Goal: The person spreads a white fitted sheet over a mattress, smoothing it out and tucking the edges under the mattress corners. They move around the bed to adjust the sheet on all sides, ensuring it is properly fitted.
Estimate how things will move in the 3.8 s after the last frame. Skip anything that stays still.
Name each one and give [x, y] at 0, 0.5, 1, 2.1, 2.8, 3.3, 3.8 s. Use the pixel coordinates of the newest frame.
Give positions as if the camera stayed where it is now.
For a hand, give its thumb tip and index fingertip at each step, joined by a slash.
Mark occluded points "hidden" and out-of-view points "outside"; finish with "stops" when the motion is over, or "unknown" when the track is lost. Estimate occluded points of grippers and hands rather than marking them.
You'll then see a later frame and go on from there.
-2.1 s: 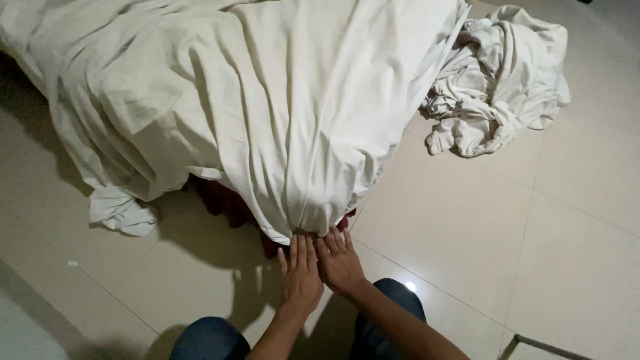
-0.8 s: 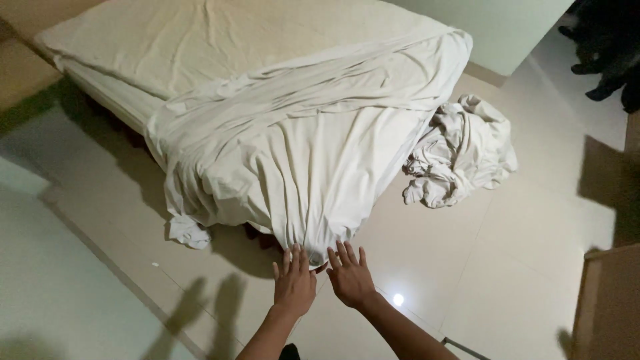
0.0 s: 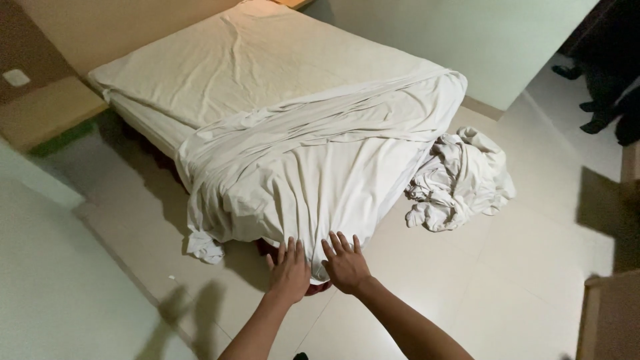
left hand: [308, 263]/[299, 242] [367, 236]/[361, 214] [450, 207]/[444, 186] [487, 127]/[477, 115] [510, 100]/[494, 90] [508, 76]/[492, 67] [510, 74]/[493, 66]
right hand: [325, 263]/[325, 240] [381, 234]/[390, 215] [461, 208]/[471, 194] [491, 127]/[495, 118] [514, 99]/[510, 91] [513, 72]/[509, 64] [514, 70]/[507, 59]

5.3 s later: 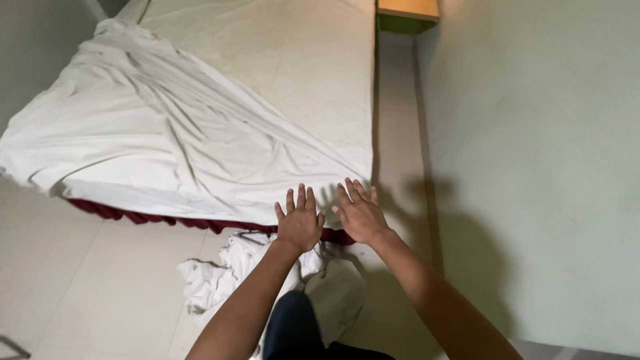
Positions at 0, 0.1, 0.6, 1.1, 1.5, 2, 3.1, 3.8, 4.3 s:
left hand: [322, 213]/[308, 189] [338, 207]/[323, 183] [387, 170]/[373, 148] [405, 126]/[389, 111] [413, 98]/[393, 85] [414, 68]/[393, 60] [375, 30]/[355, 32] [353, 26]/[336, 30] [361, 28]/[348, 35]
right hand: [335, 209]/[341, 186] [349, 206]/[354, 183] [392, 170]/[398, 151] [415, 128]/[418, 113] [422, 92]/[419, 79] [422, 67]/[416, 56] [374, 19]/[361, 13] [349, 15]/[333, 10] [351, 17]/[334, 15]

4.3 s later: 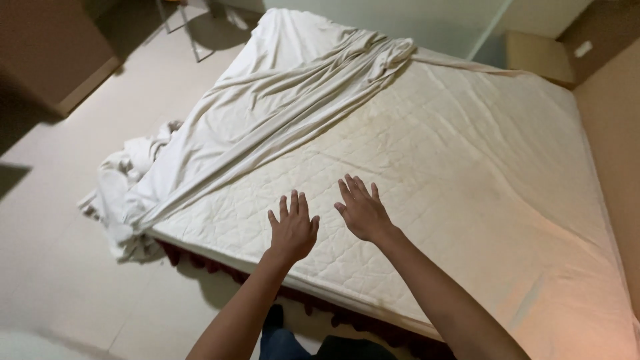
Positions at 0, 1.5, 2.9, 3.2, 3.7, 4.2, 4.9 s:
white fitted sheet: [265, 100] [265, 100] [265, 100] [265, 100] [265, 100] [265, 100] [256, 122]
left hand: [317, 219]/[301, 195] [289, 263]/[271, 247] [291, 240]/[270, 227] [291, 242]/[269, 229] [286, 235]/[266, 221] [275, 207]/[258, 194] [252, 186]/[247, 174]
right hand: [337, 205]/[342, 181] [306, 247]/[307, 224] [299, 235]/[299, 217] [299, 236]/[298, 217] [289, 223]/[290, 204] [279, 194]/[279, 178] [267, 172]/[260, 161]

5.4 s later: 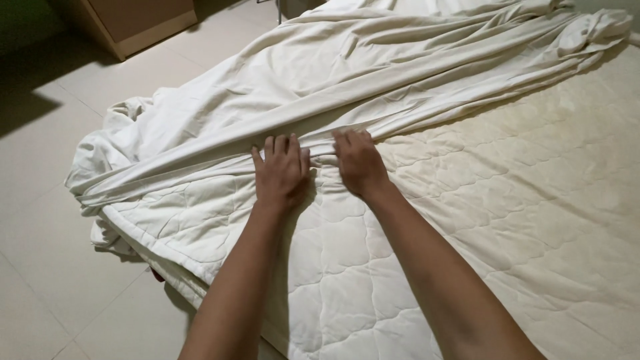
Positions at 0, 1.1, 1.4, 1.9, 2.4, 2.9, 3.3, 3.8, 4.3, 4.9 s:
white fitted sheet: [335, 75] [354, 96] [363, 105] [369, 134] [371, 128] [364, 135] [354, 124] [361, 126] [382, 152] [379, 134]
left hand: [306, 153]/[292, 135] [305, 217]/[299, 188] [314, 246]/[310, 218] [338, 308]/[332, 274] [344, 320]/[339, 287] [355, 321]/[340, 280] [369, 302]/[365, 264] [394, 289]/[395, 255] [418, 355]/[422, 314] [449, 304]/[444, 266]
right hand: [335, 147]/[333, 134] [345, 209]/[335, 186] [363, 241]/[349, 218] [390, 306]/[378, 278] [400, 318]/[382, 288] [397, 308]/[377, 274] [417, 273]/[395, 236] [433, 291]/[415, 258] outside/[446, 322] [486, 304]/[467, 265]

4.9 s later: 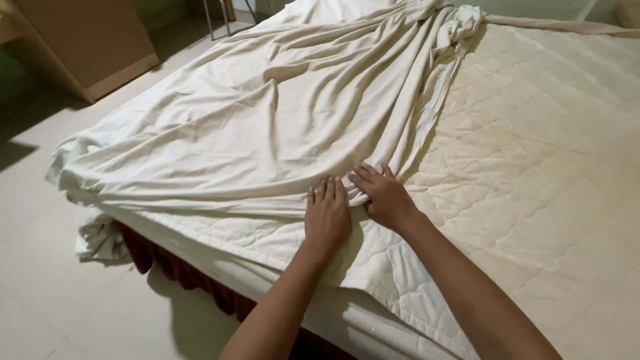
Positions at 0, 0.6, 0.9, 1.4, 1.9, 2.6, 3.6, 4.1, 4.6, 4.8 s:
white fitted sheet: [290, 105] [284, 113] [294, 127] [289, 115] [286, 118] [292, 123] [305, 102] [325, 110] [355, 124] [332, 116]
left hand: [342, 203]/[335, 178] [352, 224]/[348, 197] [353, 247]/[349, 217] [366, 234]/[362, 206] [369, 229]/[361, 204] [384, 226]/[371, 201] [394, 226]/[379, 191] [393, 253]/[380, 220] [433, 348]/[420, 308] [438, 327]/[418, 287]
right hand: [369, 199]/[351, 174] [373, 207]/[353, 182] [377, 230]/[358, 204] [405, 218]/[387, 185] [396, 214]/[377, 185] [392, 214]/[377, 184] [424, 219]/[391, 192] [431, 236]/[415, 205] [492, 327]/[465, 291] [468, 316]/[445, 276]

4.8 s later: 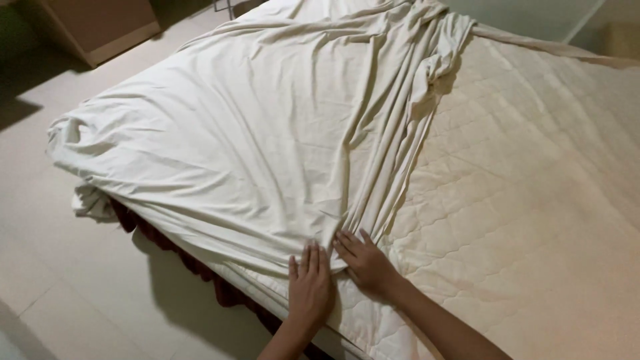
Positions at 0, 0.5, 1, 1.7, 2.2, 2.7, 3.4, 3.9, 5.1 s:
white fitted sheet: [270, 120] [274, 126] [292, 120] [295, 140] [286, 139] [317, 130] [362, 204] [352, 204] [384, 201]
left hand: [328, 274]/[320, 247] [343, 238]/[345, 223] [370, 243]/[362, 207] [383, 305]/[383, 276] [386, 299]/[381, 271] [410, 268]/[412, 247] [432, 347]/[439, 317] [451, 357]/[452, 333] [477, 352]/[482, 326]
right hand: [345, 268]/[335, 241] [373, 238]/[357, 211] [379, 216]/[365, 198] [403, 286]/[390, 263] [415, 237]/[399, 216] [456, 265]/[445, 245] [485, 348]/[478, 322] [491, 348]/[481, 330] outside/[511, 339]

